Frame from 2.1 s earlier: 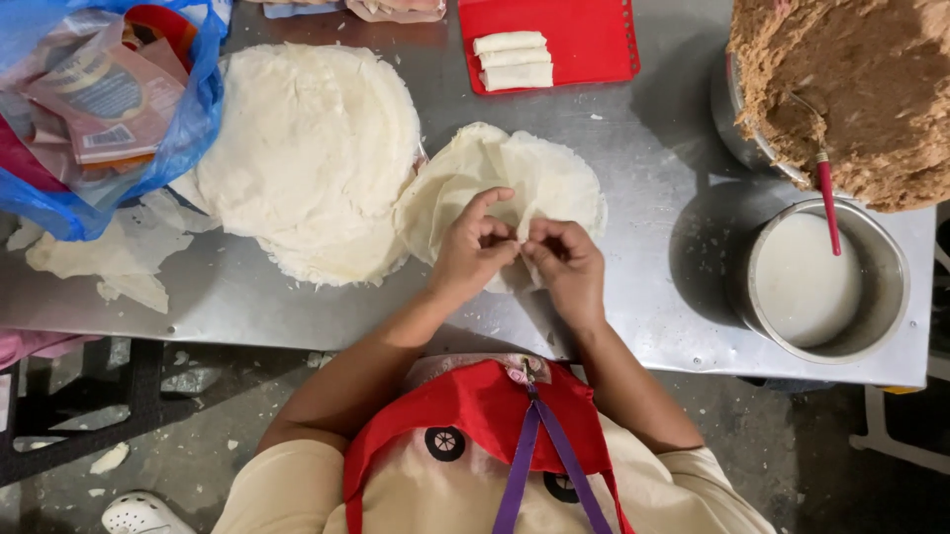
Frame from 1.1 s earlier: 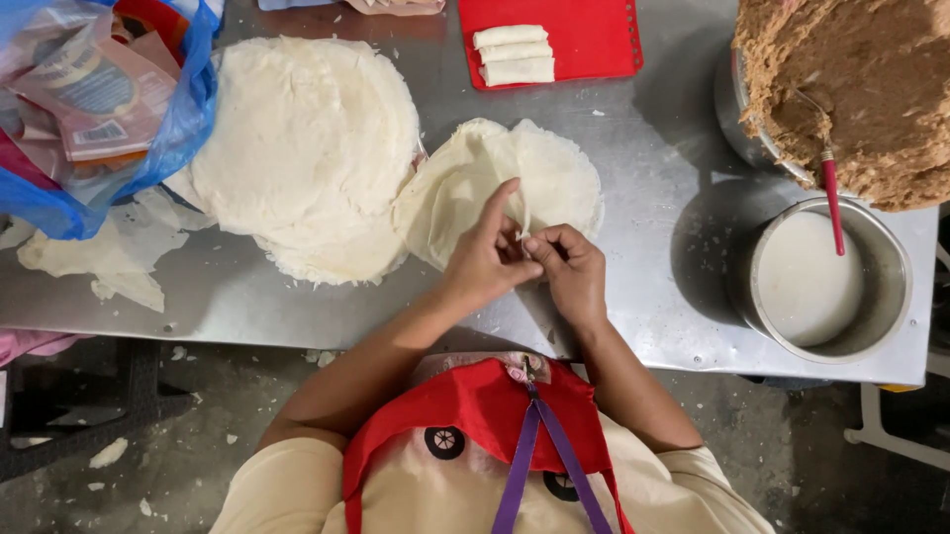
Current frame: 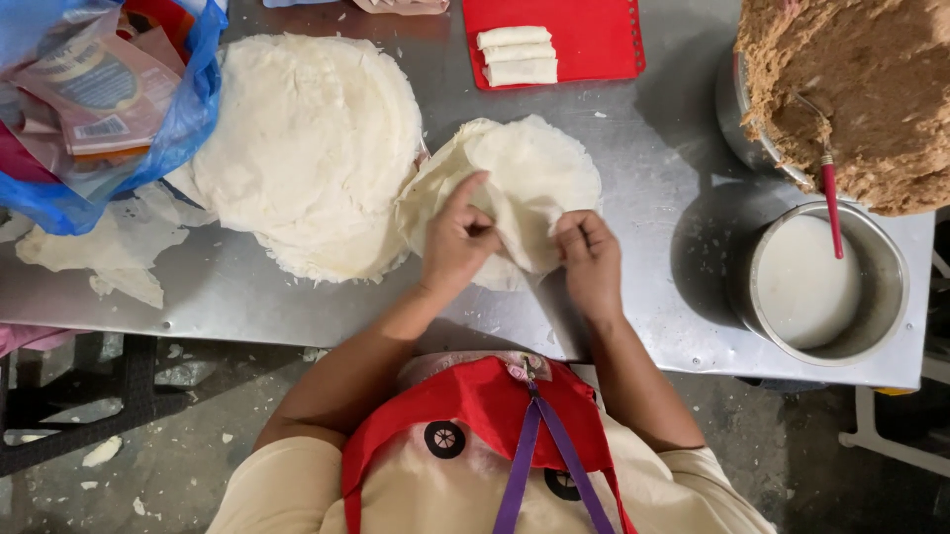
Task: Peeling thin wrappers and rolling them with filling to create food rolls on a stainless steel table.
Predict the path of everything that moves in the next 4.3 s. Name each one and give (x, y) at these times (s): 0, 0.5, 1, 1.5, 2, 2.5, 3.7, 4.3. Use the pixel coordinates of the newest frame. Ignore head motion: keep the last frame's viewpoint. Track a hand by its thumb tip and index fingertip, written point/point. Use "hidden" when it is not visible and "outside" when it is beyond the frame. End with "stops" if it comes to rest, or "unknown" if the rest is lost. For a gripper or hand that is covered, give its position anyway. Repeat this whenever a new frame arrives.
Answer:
left hand: (495, 236)/(491, 177) (497, 233)/(482, 168) (493, 234)/(488, 181) (493, 224)/(485, 185) (510, 252)/(505, 190) (502, 235)/(489, 178) (475, 231)/(474, 186) (492, 227)/(482, 185)
right hand: (561, 222)/(552, 232) (507, 301)/(498, 294) (501, 259)/(515, 236) (516, 246)/(522, 238) (522, 244)/(518, 247) (519, 245)/(518, 249) (516, 254)/(510, 242) (500, 251)/(508, 241)

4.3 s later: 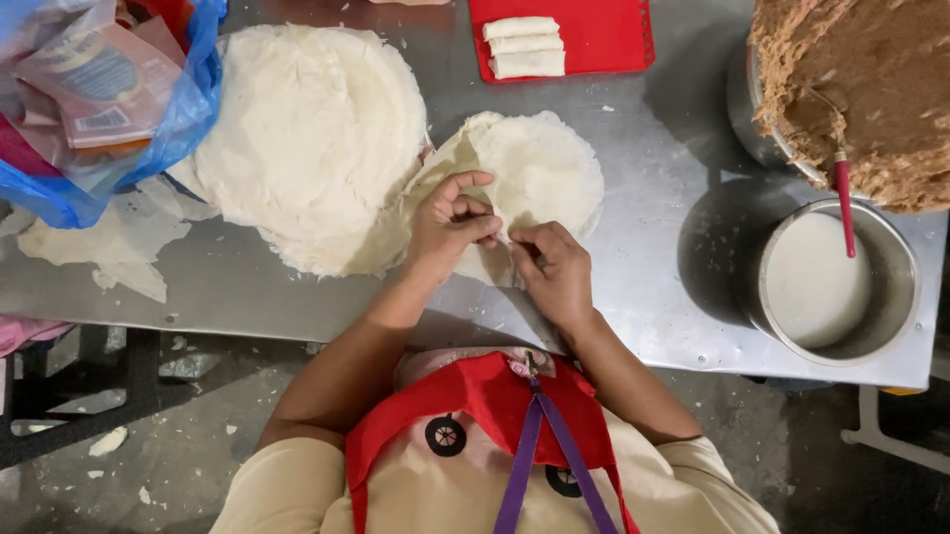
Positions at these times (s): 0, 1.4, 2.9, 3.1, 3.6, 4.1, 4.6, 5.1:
small stack of thin round wrappers: (508, 184) (506, 178) (515, 198) (515, 204) (505, 194) stops
left hand: (499, 221)/(489, 178) (505, 240)/(516, 196) (482, 209)/(484, 161) (487, 213)/(482, 179) (505, 244)/(515, 184) (498, 230)/(516, 198) (507, 247)/(510, 197) (513, 235)/(533, 210)
right hand: (507, 245)/(514, 235) (519, 238)/(522, 232) (537, 280)/(540, 269) (545, 270)/(542, 257) (512, 252)/(521, 237) (523, 248)/(533, 228) (523, 240)/(519, 251) (524, 264)/(529, 245)

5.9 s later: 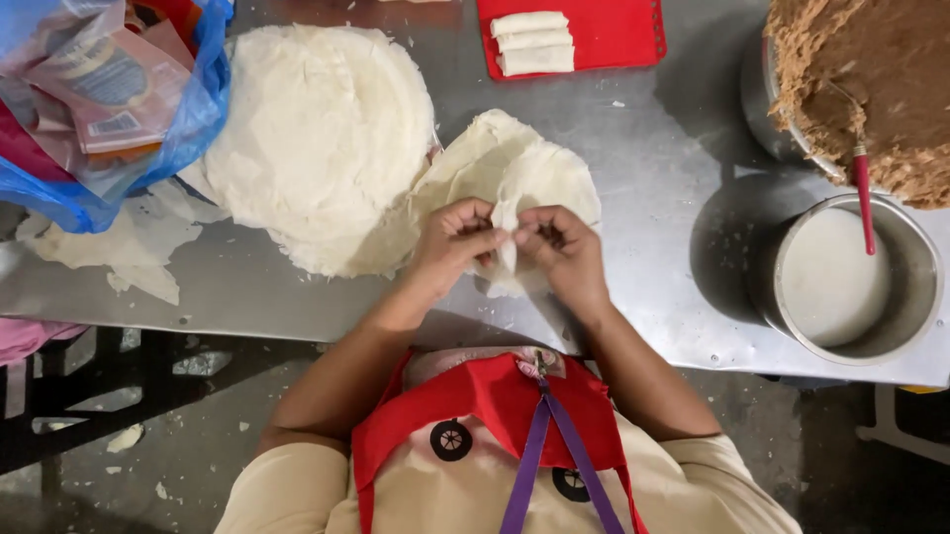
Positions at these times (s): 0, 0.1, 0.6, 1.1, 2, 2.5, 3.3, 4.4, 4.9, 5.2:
left hand: (507, 233)/(502, 224) (508, 237)/(501, 231) (511, 238)/(515, 241) (506, 242)/(510, 245) (471, 195)/(464, 208) (480, 221)/(485, 208) (498, 243)/(502, 213) (467, 181)/(464, 175) (461, 256)/(464, 227) (473, 254)/(473, 222)
right hand: (514, 231)/(521, 217) (505, 237)/(513, 222) (527, 227)/(520, 229) (522, 231)/(516, 239) (499, 260)/(492, 241) (519, 242)/(516, 228) (527, 228)/(518, 234) (538, 237)/(535, 235) (543, 252)/(541, 211) (541, 239)/(533, 213)

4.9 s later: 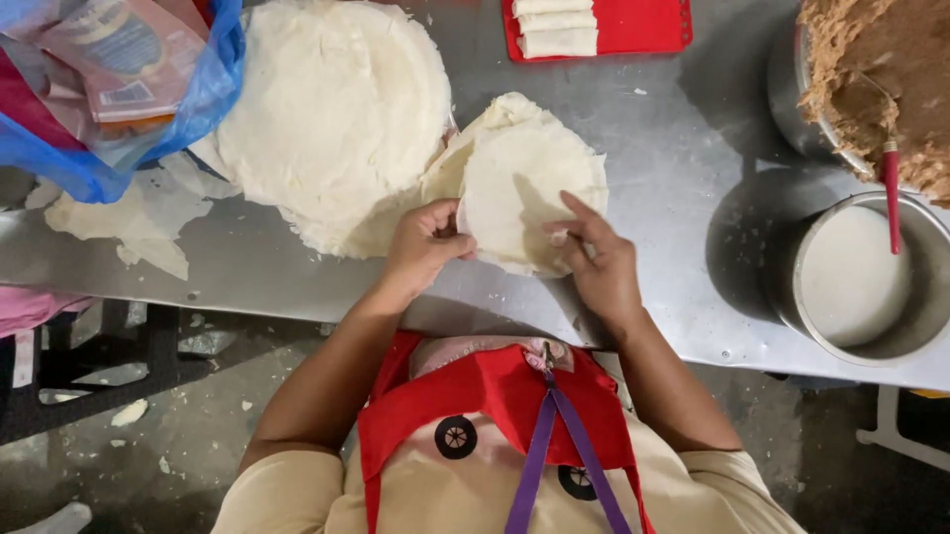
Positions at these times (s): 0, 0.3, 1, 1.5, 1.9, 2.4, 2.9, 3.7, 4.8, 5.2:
small stack of thin round wrappers: (522, 190) (523, 189) (523, 184) (521, 211) (539, 189) (538, 175) (536, 169) (534, 173) (515, 189) (521, 198)
left hand: (475, 243)/(478, 213) (487, 241)/(489, 209) (496, 229)/(492, 201) (505, 241)/(518, 191) (507, 217)/(502, 204) (504, 205)/(498, 191) (505, 209)/(512, 179) (526, 217)/(533, 179) (494, 204)/(498, 191) (513, 164)/(519, 157)
right hand: (559, 242)/(559, 200) (557, 228)/(552, 201) (529, 231)/(521, 224) (528, 213)/(538, 166) (577, 139)/(592, 131) (505, 238)/(515, 227) (522, 216)/(520, 220) (541, 214)/(538, 212) (593, 194)/(590, 174) (595, 200)/(595, 201)

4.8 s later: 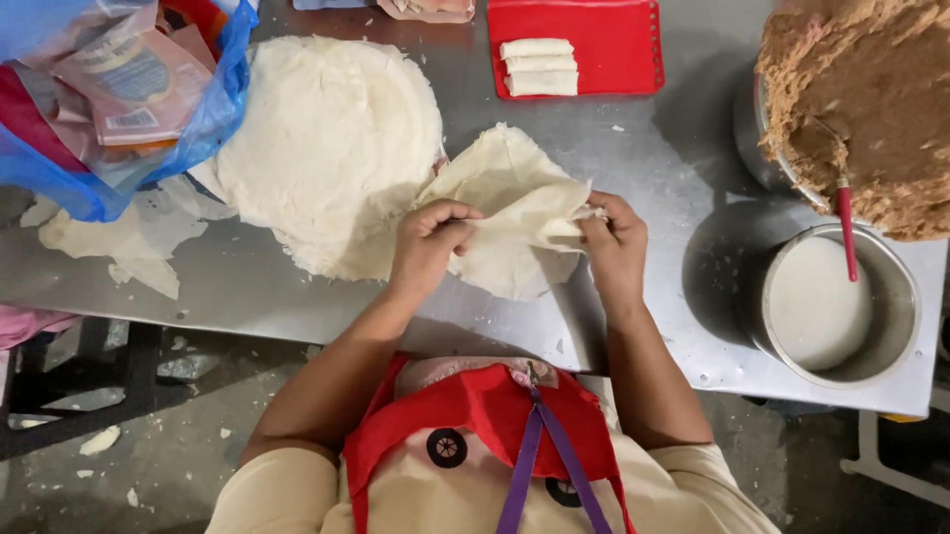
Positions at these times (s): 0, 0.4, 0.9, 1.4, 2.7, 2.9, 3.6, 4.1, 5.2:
small stack of thin round wrappers: (502, 215) (507, 223) (502, 222) (481, 209) (432, 187) (501, 148) (549, 193) (549, 201) (540, 219)
thin translucent round wrapper: (557, 211) (563, 208) (613, 228) (684, 214) (561, 184) (522, 214) (512, 145) stops
left hand: (482, 229)/(485, 217) (500, 192)/(505, 185) (440, 176)/(449, 178) (380, 149)/(380, 147) (438, 160)/(442, 143) (469, 151)/(494, 161) (497, 214)/(494, 171) (519, 219)/(517, 215) (498, 224)/(501, 200)
right hand: (575, 221)/(571, 203) (577, 227)/(576, 228) (653, 204)/(643, 201) (723, 212)/(715, 203) (539, 189)/(558, 162) (518, 192)/(576, 97) (515, 278)/(531, 229) (528, 225)/(517, 227) (525, 227)/(522, 236)

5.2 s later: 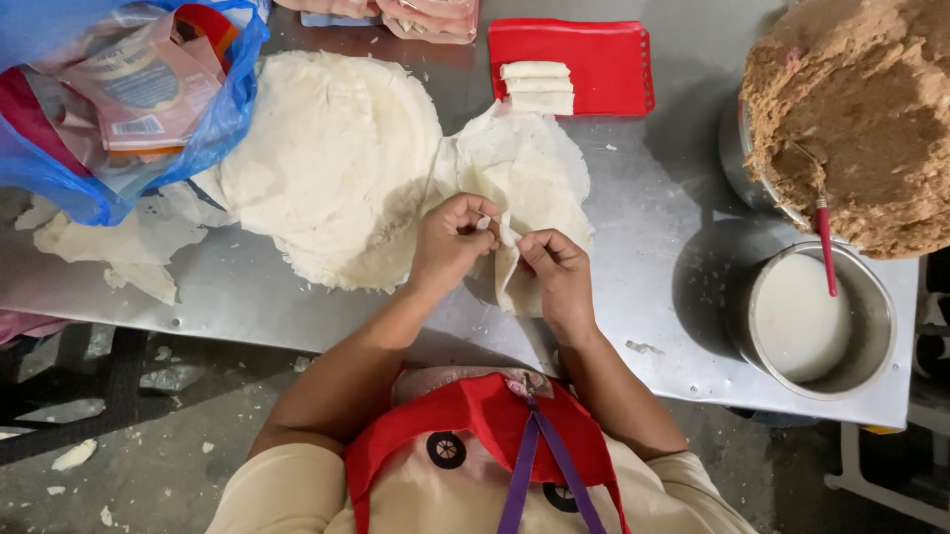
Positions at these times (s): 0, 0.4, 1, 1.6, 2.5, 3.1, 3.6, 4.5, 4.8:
small stack of thin round wrappers: (534, 230) (534, 230) (513, 245) (515, 240) (425, 191) (356, 182) stops
thin translucent round wrapper: (508, 154) (508, 154) (508, 154) (508, 154) (456, 175) hidden hidden hidden hidden
thin pale wrapper: hidden hidden (558, 238) (584, 242) (603, 248) (593, 260) (744, 182) (749, 215) (733, 221)
left hand: (494, 234)/(497, 211) (492, 237)/(488, 206) (471, 233)/(472, 214) (482, 200)/(489, 195) (418, 180)/(418, 149) (568, 272)/(587, 254) (632, 433)/(622, 436) (577, 284)/(579, 283) (541, 242)/(552, 249)
right hand: (520, 237)/(516, 246) (536, 235)/(532, 244) (581, 239)/(572, 218) (633, 228)/(622, 211) (649, 242)/(666, 210) (610, 260)/(627, 209) (779, 192)/(780, 193) (795, 226)/(789, 224) (778, 227)/(771, 229)

